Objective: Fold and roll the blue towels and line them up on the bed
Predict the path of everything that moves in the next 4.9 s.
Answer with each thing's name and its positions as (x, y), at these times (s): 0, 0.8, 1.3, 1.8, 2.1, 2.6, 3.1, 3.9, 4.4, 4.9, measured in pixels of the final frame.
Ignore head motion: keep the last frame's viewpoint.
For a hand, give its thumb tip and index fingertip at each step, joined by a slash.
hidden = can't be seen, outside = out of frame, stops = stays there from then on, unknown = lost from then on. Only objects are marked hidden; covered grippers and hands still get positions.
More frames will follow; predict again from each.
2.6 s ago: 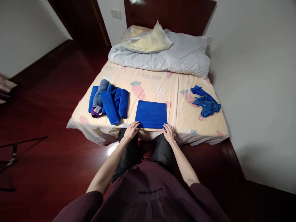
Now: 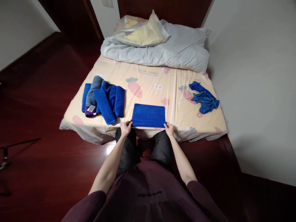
left hand: (132, 122)/(132, 123) (131, 122)/(131, 120) (138, 128)/(140, 120) (137, 125)/(140, 119) (136, 124)/(140, 120) (134, 125)/(135, 123) (134, 121)/(133, 123) (133, 120)/(133, 121) stops
right hand: (165, 123)/(165, 127) (165, 123)/(165, 121) (159, 128)/(157, 122) (159, 126)/(158, 120) (161, 123)/(158, 121) (162, 127)/(162, 125) (164, 124)/(164, 126) stops

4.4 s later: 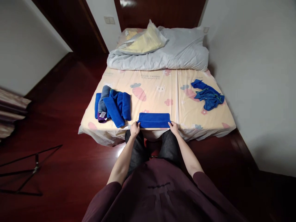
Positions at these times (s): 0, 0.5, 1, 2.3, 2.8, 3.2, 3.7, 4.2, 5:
left hand: (139, 123)/(139, 124) (140, 123)/(139, 122) (147, 129)/(149, 122) (142, 123)/(140, 122) (140, 121)/(139, 121) (140, 120)/(140, 120) (140, 119)/(139, 120) (143, 125)/(144, 125) (144, 113)/(144, 114)
right hand: (169, 122)/(169, 126) (168, 123)/(168, 126) (161, 128)/(160, 123) (169, 124)/(168, 121) (169, 122)/(170, 124) (169, 122)/(171, 125) (169, 122)/(170, 124) (166, 121)/(163, 118) (162, 122)/(162, 119)

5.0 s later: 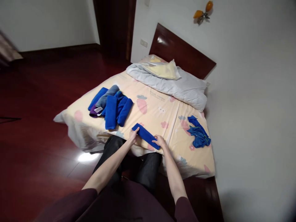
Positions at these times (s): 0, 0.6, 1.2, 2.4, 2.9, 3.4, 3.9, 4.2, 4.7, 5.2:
thick royal blue towel: (146, 136) (141, 116) (131, 116) (131, 116) (136, 113) (137, 114) (136, 114) (135, 113) (133, 112) (132, 113)
thin lighter blue towel: (198, 138) (198, 138) (198, 138) (198, 138) (198, 138) (198, 138) (198, 138) (198, 138) (198, 138) (187, 143)
left hand: (139, 126)/(139, 126) (143, 112)/(142, 108) (134, 112)/(134, 107) (131, 114)/(131, 106) (129, 114)/(123, 98) (135, 126)/(138, 123) (145, 123)/(149, 118) (142, 117)/(146, 112) (142, 121)/(142, 117) (143, 165)/(149, 159)
right hand: (152, 141)/(153, 138) (138, 126)/(140, 122) (129, 123)/(130, 118) (129, 123)/(132, 117) (130, 124)/(142, 115) (135, 139)/(139, 131) (180, 152)/(180, 149) (189, 152)/(189, 148) (190, 148)/(189, 145) (173, 153)/(170, 150)

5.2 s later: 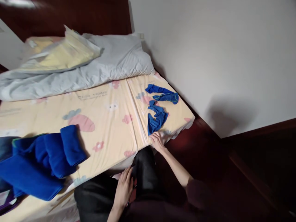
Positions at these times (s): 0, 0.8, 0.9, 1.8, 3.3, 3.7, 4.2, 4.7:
thin lighter blue towel: (157, 118) (142, 148) (142, 149) (95, 213) (90, 216) (97, 184) (134, 172) (129, 118)
left hand: (131, 178)/(133, 167) (119, 200)/(123, 194) (115, 208)/(118, 205) outside unknown
right hand: (151, 138)/(147, 137) (136, 172)/(129, 173) (136, 169)/(129, 169) (116, 214)/(105, 209) (164, 148)/(158, 148) (181, 136)/(176, 135) (195, 128)/(193, 127) (185, 100)/(184, 98)

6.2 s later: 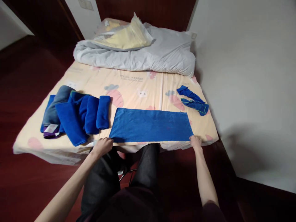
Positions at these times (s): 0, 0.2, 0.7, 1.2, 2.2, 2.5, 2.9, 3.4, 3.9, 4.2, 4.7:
left hand: (112, 142)/(113, 144) (128, 130)/(131, 123) (133, 132)/(136, 125) (134, 132)/(136, 124) (152, 133)/(154, 127) (170, 130)/(172, 124) (135, 118)/(136, 113) (124, 114)/(124, 109) stops
right hand: (192, 141)/(189, 140) (171, 126)/(170, 121) (139, 130)/(136, 125) (163, 127)/(160, 123) (185, 128)/(184, 124) (185, 128)/(184, 124) (185, 128)/(184, 124) (185, 128)/(184, 124) (148, 121)/(147, 115) (150, 120)/(149, 114) (182, 117)/(182, 113)

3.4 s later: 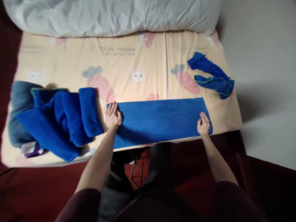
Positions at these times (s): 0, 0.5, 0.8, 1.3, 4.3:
left hand: (119, 111)/(117, 103) (121, 112)/(118, 102) (120, 111)/(118, 102) (120, 112)/(118, 102) (187, 158)/(187, 165)
right hand: (200, 119)/(199, 113) (152, 116)/(150, 108) (154, 115)/(151, 107) (196, 104)/(197, 98) (198, 104)/(198, 98)

